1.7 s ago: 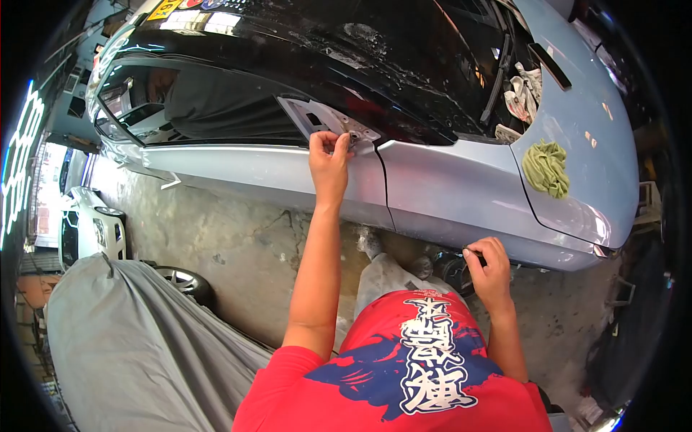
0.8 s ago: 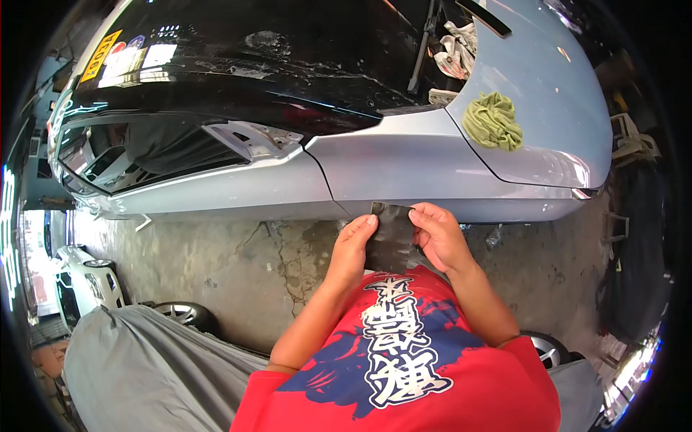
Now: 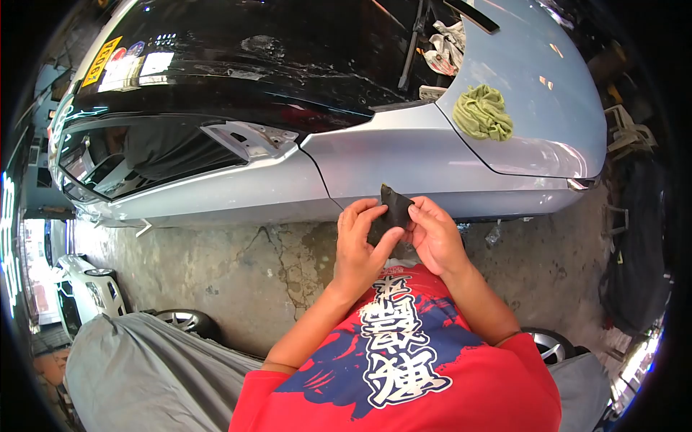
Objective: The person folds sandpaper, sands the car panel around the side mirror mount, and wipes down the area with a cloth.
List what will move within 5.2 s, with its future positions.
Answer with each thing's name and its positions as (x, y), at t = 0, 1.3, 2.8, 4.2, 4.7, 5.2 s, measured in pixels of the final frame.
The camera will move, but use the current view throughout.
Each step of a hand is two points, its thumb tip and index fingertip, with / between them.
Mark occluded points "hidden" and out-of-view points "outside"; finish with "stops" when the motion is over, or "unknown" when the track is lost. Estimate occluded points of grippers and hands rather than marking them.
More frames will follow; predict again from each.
dark sandpaper piece: (395, 213) (381, 213) (260, 153) (256, 139) (256, 139) (246, 135)
left hand: (391, 227)/(381, 206) (377, 223)/(371, 225) (240, 176)/(242, 168) (198, 183)/(203, 185) stops
right hand: (415, 205)/(404, 207) (390, 203)/(390, 191) (260, 154)/(255, 147) (257, 132)/(248, 128) (259, 134)/(249, 130) (246, 130)/(237, 126)

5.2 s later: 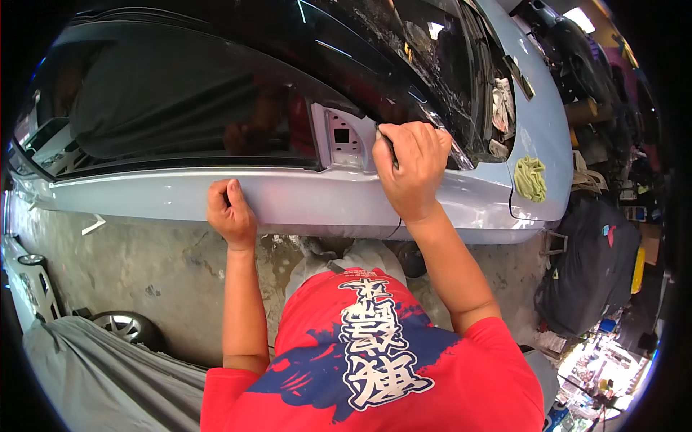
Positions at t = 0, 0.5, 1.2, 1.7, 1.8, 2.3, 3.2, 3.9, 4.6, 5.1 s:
dark sandpaper piece: (388, 147) (391, 157) (388, 149) (391, 155) (389, 149) (396, 158) (396, 159) (394, 162) (391, 155) (392, 166)
right hand: (380, 138)/(383, 131) (384, 147)/(387, 140) (381, 140)/(383, 132) (386, 145)/(387, 139) (382, 139)/(383, 132) (387, 153)/(388, 142) (385, 152)/(387, 143) (384, 151)/(389, 145) (384, 146)/(386, 138) (384, 151)/(388, 148)

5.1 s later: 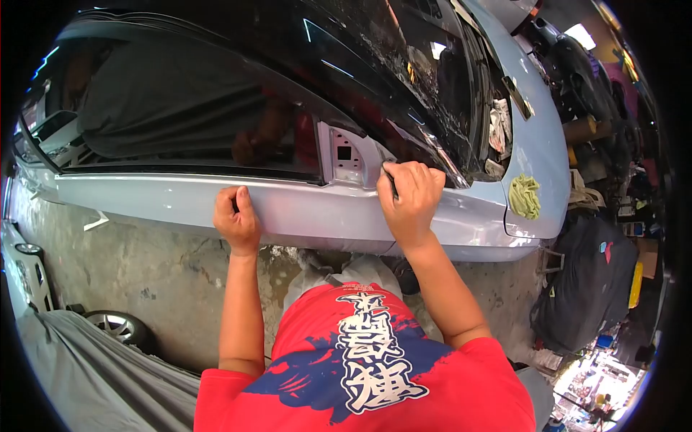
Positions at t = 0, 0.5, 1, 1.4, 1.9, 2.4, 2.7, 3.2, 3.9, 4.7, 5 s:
dark sandpaper piece: (390, 183) (387, 168) (391, 180) (393, 189) (449, 253) (478, 277) (485, 283) (490, 296) (481, 287) (453, 283) (454, 291)
green cloth: (524, 197) (524, 197) (524, 197) (524, 197) (524, 197) (524, 197) (524, 197) (524, 197) (422, 200) (409, 187) (417, 226)
left hand: (239, 186)/(241, 190) (240, 189)/(241, 193) (239, 187)/(242, 190) (243, 188)/(244, 189) (366, 144)/(358, 148) (378, 154)/(363, 158) (378, 162)/(360, 159) (541, 212)/(553, 183) (445, 207)/(440, 180) (412, 184)/(418, 174) (420, 232)/(430, 217)
right hand: (383, 169)/(387, 166) (379, 161)/(384, 155) (386, 168)/(388, 164) (386, 180)/(390, 173) (442, 250)/(444, 247) (472, 275)/(474, 272) (480, 280)/(482, 278) (488, 292)/(488, 289) (480, 286)/(479, 282) (448, 283)/(447, 279) (451, 290)/(449, 285)

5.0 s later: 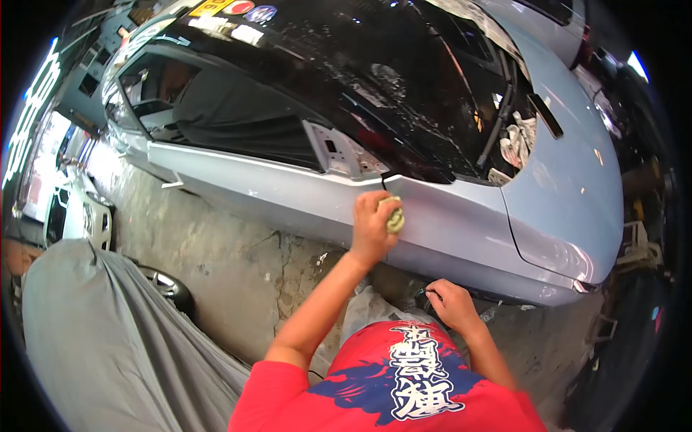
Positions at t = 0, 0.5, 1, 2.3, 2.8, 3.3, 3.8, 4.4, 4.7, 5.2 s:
dark sandpaper piece: (435, 297) (463, 327) (466, 315) (455, 309) (448, 292) (440, 299) (437, 291) (441, 292) (443, 291) (456, 297)
green cloth: (393, 215) (546, 209) (539, 207) stops
left hand: (396, 220)/(398, 203) (541, 235)/(557, 210) (414, 204)/(389, 174) (365, 202)/(350, 156) (448, 295)/(449, 281) (440, 294)/(445, 283) (435, 285)/(427, 278) (436, 277)/(441, 276) (439, 281)/(440, 275) (448, 296)/(450, 284)
right hand: (430, 295)/(431, 290) (459, 324)/(461, 321) (464, 310)/(465, 307) (451, 307)/(451, 302) (452, 293)/(453, 275) (453, 291)/(450, 291) (454, 297)/(456, 288) (456, 301)/(458, 299) (454, 306)/(456, 293) (459, 296)/(464, 286)

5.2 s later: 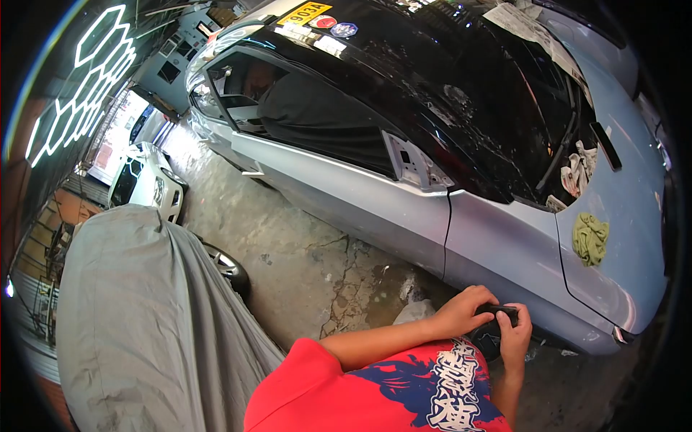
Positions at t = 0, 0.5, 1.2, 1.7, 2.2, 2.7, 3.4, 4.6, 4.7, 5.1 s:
dark sandpaper piece: (497, 315) (489, 318) (356, 336) (333, 348) (345, 350) (336, 350) (334, 354) (340, 357) (343, 355) (348, 341)
left hand: (490, 312)/(494, 301) (478, 321)/(477, 315) (350, 342)/(352, 346) (327, 348)/(332, 355) (335, 350)/(335, 345) (334, 362)/(327, 351) (327, 349)/(333, 343) (339, 354)/(339, 355) (341, 355)/(343, 353) (345, 347)/(346, 340)
right hand: (501, 315)/(507, 307) (484, 319)/(489, 309) (361, 337)/(362, 332) (337, 346)/(339, 349) (356, 347)/(357, 349) (344, 349)/(345, 344) (338, 355)/(339, 350) (345, 351)/(348, 351) (349, 350)/(352, 351) (347, 344)/(349, 343)

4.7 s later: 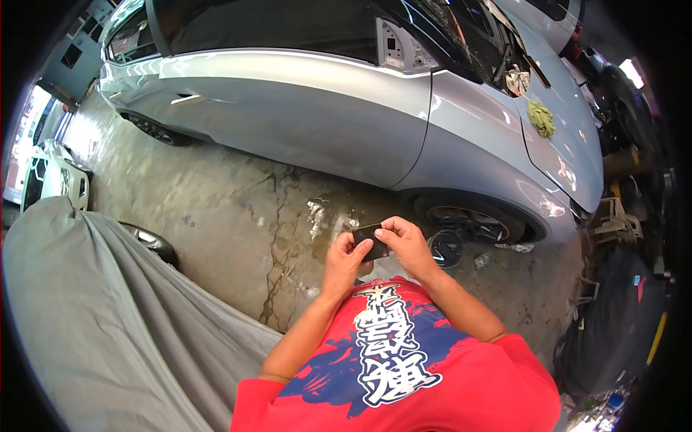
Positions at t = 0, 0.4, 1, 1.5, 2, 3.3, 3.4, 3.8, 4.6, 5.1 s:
dark sandpaper piece: (370, 242) (373, 219) (400, 169) (414, 95) (420, 49) (416, 50) (416, 47) (415, 48) (378, 109) (391, 111)
left hand: (369, 241)/(366, 242) (369, 230)/(366, 224) (391, 166)/(391, 171) (405, 98)/(403, 102) (323, 50)/(328, 53) (317, 56)/(321, 62) (318, 57)/(322, 63) (317, 55)/(320, 60) (383, 112)/(383, 107) (390, 107)/(392, 106)
right hand: (377, 230)/(377, 233) (378, 219)/(377, 219) (402, 163)/(400, 163) (415, 95)/(414, 94) (421, 50)/(422, 45) (415, 49)/(413, 43) (416, 51)/(414, 44) (414, 46)/(412, 41) (386, 121)/(382, 103) (403, 121)/(404, 118)

